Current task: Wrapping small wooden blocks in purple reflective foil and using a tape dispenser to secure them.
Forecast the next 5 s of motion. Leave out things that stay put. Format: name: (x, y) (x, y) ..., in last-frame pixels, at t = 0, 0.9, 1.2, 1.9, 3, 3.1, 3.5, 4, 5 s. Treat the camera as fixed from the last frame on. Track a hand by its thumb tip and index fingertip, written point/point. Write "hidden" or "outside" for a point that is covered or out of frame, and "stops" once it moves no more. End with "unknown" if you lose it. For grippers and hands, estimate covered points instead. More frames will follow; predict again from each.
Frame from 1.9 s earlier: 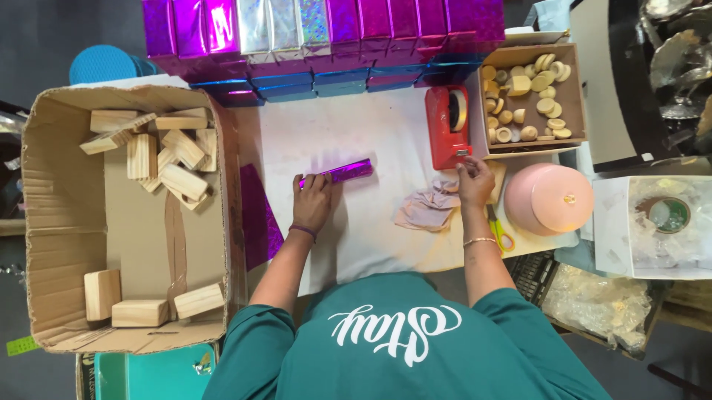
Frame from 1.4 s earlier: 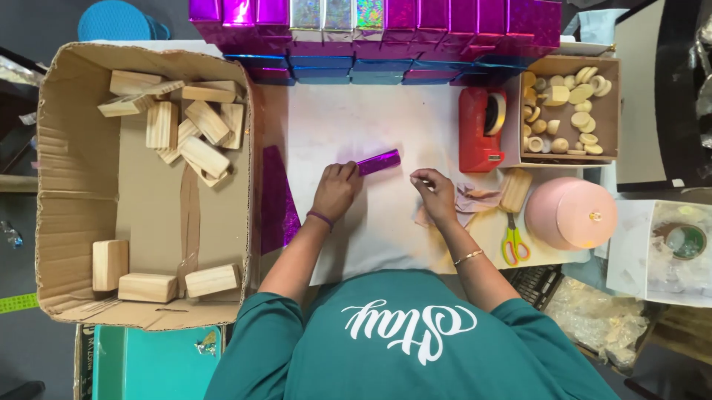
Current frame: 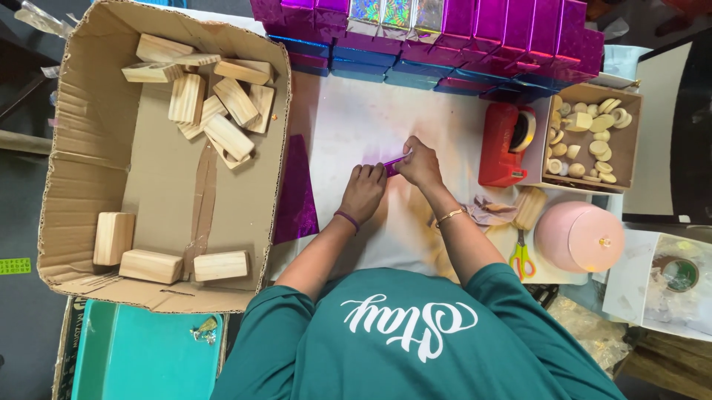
wooden block wrapped in purple foil: (386, 169) (386, 169) (391, 166) (393, 170) (432, 179) (433, 179) stops
left hand: (377, 183)/(381, 168) (377, 185)/(381, 167) (378, 184)/(381, 168) (388, 180)/(387, 168) (415, 173)/(409, 169) (418, 173)/(411, 172) (436, 199)/(439, 171) (439, 195)/(437, 173) (423, 173)/(430, 168)
right hand: (397, 165)/(407, 154) (406, 167)/(406, 161) (412, 175)/(403, 155) (434, 201)/(443, 184) (436, 195)/(452, 177) (438, 195)/(449, 177) (443, 192)/(453, 170) (444, 193)/(443, 173) (443, 194)/(449, 174)

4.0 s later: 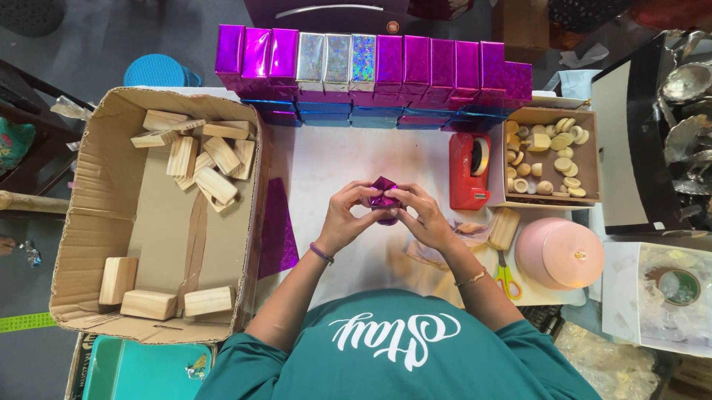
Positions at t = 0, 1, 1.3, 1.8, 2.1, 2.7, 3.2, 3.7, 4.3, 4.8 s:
wooden block wrapped in purple foil: (385, 200) (386, 199) (386, 200) (385, 201) (383, 204) (400, 212) (412, 223) (380, 213) (367, 208) (368, 212)
left hand: (385, 211)/(381, 192) (371, 194)/(377, 189) (375, 194)/(369, 183) (379, 197)/(382, 193) (375, 200)/(372, 183) (402, 229)/(393, 208) (410, 231)/(408, 225) (357, 208)/(363, 206) (356, 201)/(356, 202) (362, 207)/(357, 204)
right hand: (393, 211)/(387, 192) (393, 212)/(392, 192) (394, 213)/(392, 196) (396, 214)/(398, 198) (395, 217)/(389, 201) (414, 224)/(408, 209) (423, 235)/(417, 219) (385, 223)/(396, 202) (375, 218)/(379, 201) (383, 206)/(383, 204)

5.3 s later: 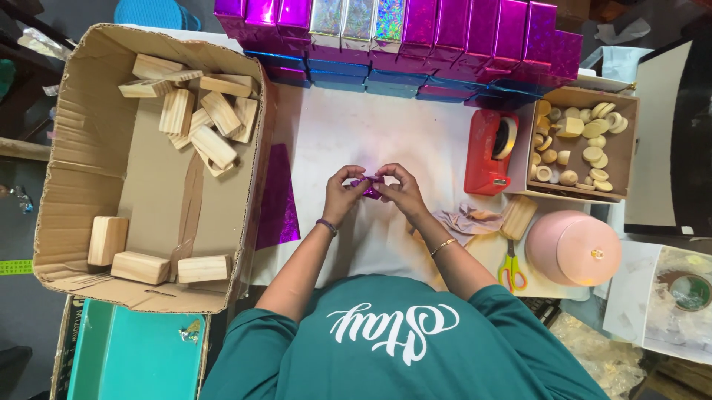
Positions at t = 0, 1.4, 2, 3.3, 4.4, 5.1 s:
left hand: (367, 181)/(363, 171) (364, 180)/(363, 179) (366, 181)/(362, 179) (351, 187)/(348, 166) (365, 180)/(359, 175) (366, 195)/(367, 182)

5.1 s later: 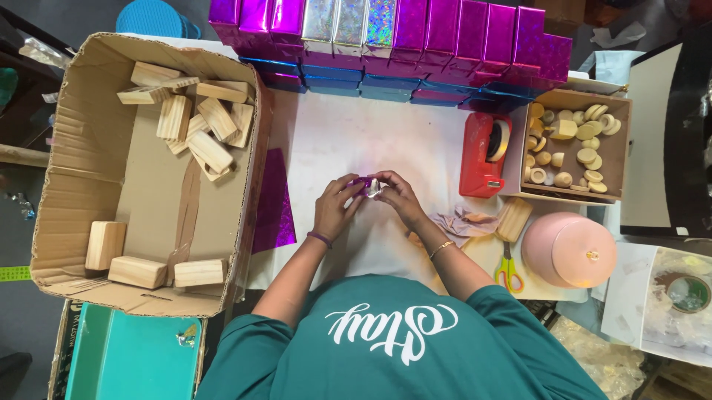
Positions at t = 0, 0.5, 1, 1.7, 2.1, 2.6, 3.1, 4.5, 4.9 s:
left hand: (362, 198)/(362, 185) (363, 187)/(362, 180) (362, 186)/(352, 169) (362, 184)/(363, 175) (362, 185)/(363, 178) (363, 184)/(363, 177) (364, 183)/(362, 178) (365, 186)/(367, 173) (363, 187)/(354, 164)
right hand: (381, 189)/(374, 177) (381, 195)/(389, 171) (384, 184)/(378, 184) (370, 185)/(373, 168) (391, 170)/(391, 167) (373, 183)/(376, 182) (381, 183)/(379, 180) (368, 184)/(370, 172) (369, 184)/(370, 173)

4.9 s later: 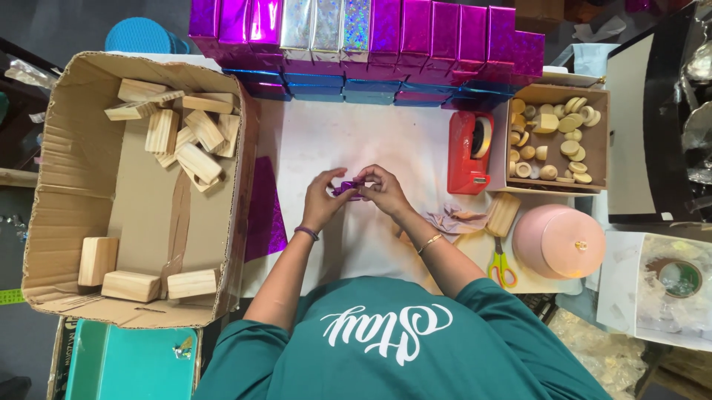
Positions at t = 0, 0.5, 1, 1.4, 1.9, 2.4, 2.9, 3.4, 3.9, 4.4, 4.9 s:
left hand: (353, 191)/(343, 168) (348, 190)/(351, 184) (347, 204)/(351, 196) (355, 191)/(354, 181) (352, 189)/(351, 183) stops
right hand: (360, 187)/(360, 177) (360, 189)/(358, 184) (365, 199)/(362, 194) (368, 197)/(362, 193) (369, 202)/(360, 194) (486, 171)/(488, 168) (480, 167)/(484, 166) (484, 164)/(484, 166) (481, 177)/(501, 172) (479, 182)/(495, 181) (452, 193)/(454, 184)

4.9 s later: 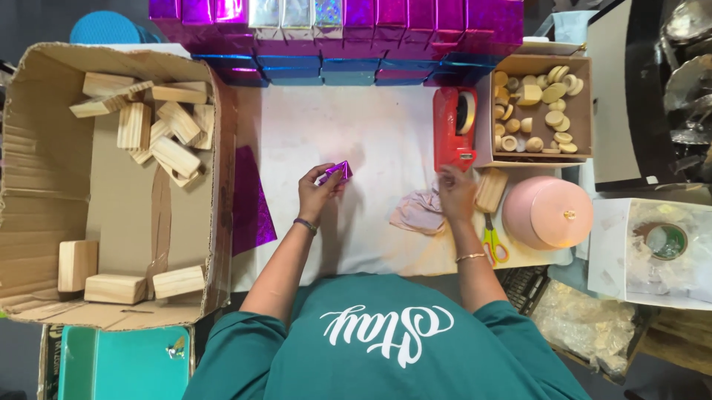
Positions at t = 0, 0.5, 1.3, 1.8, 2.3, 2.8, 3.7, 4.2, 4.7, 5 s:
wooden block wrapped in purple foil: (335, 173) (336, 177) (336, 177) (336, 177) (337, 176) (335, 174) (375, 179) (359, 183) stops
left hand: (338, 173)/(335, 167) (340, 176)/(337, 168) (341, 177)/(338, 168) (342, 177)/(338, 169) (341, 176)/(338, 168) (349, 188)/(327, 153) (338, 198)/(337, 178) (339, 175)/(338, 174) (356, 190)/(352, 185) (351, 195)/(348, 189)
right hand: (441, 176)/(442, 168) (362, 189)/(362, 187) (351, 182)/(368, 171) (351, 181)/(365, 175) (351, 182)/(366, 179) (376, 200)/(384, 197) (366, 190)/(373, 172) (356, 194)/(359, 174) stops

